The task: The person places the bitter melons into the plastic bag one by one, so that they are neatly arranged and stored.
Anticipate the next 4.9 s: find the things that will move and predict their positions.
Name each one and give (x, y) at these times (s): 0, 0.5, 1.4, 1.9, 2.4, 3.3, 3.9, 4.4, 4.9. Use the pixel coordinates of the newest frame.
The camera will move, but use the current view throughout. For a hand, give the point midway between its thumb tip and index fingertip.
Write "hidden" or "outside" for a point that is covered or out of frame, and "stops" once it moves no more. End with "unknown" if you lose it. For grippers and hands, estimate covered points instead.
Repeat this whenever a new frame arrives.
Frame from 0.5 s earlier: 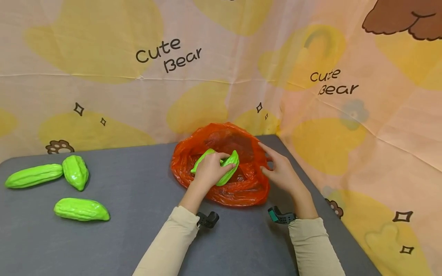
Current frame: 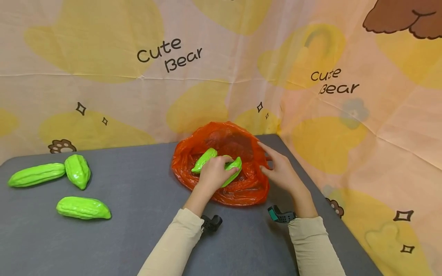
left hand: (234, 165) (234, 167) (234, 172) (236, 171) (234, 171) (232, 171) (229, 172) (221, 171) (207, 170)

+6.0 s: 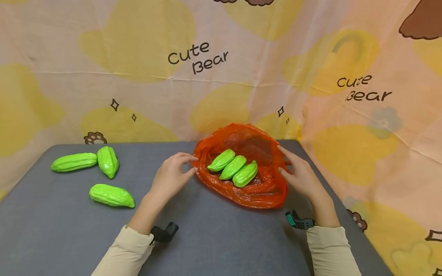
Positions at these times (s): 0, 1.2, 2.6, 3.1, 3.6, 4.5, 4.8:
left hand: (195, 166) (149, 170) (130, 179) (129, 183) stops

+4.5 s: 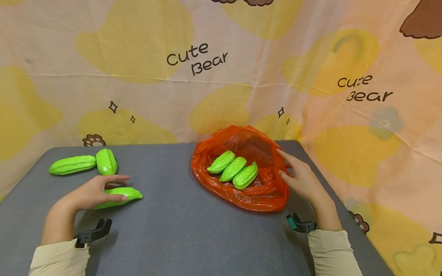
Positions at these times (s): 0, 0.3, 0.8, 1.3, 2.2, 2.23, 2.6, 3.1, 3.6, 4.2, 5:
green bitter melon: (115, 197) (114, 198) (118, 195) (119, 196) (127, 177) (128, 177) (134, 170) (153, 156) (178, 146) (206, 140) (223, 150)
left hand: (127, 189) (127, 188) (129, 183) (128, 186) (131, 169) (131, 168) (137, 162) (156, 148) (180, 140) (207, 136) (226, 147)

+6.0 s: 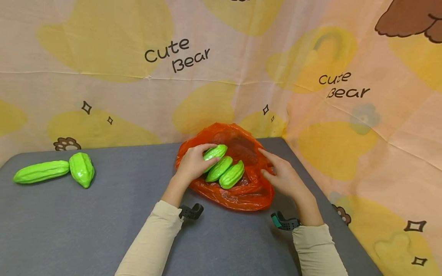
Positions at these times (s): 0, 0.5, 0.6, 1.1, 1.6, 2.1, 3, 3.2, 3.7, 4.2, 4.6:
left hand: (216, 152) (218, 155) (218, 155) (218, 155) (216, 154) (214, 151) (181, 148) (166, 150) (134, 147) (112, 146) (97, 148)

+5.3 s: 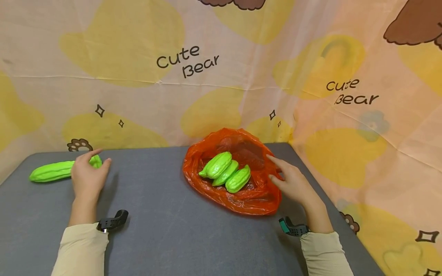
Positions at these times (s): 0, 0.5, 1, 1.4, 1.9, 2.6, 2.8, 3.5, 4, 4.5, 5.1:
green bitter melon: (95, 165) (94, 166) (95, 167) (108, 166) (122, 167) (133, 173) (134, 174) (137, 173) (141, 174) (145, 172) (154, 165)
left hand: (100, 154) (93, 159) (94, 161) (107, 162) (122, 164) (134, 163) (137, 163) (142, 164) (146, 166) (150, 165) (159, 158)

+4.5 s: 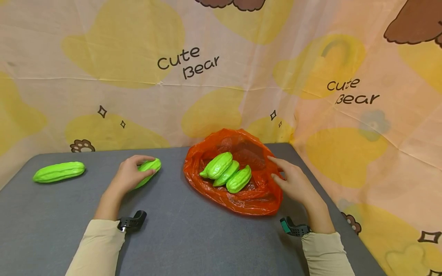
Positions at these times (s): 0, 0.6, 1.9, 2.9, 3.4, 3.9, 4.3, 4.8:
green bitter melon: (146, 172) (155, 165) (191, 153) (223, 154) (233, 160) (236, 163) (238, 164) (238, 168)
left hand: (151, 165) (160, 158) (197, 147) (229, 149) (240, 155) (243, 159) (244, 161) (244, 164)

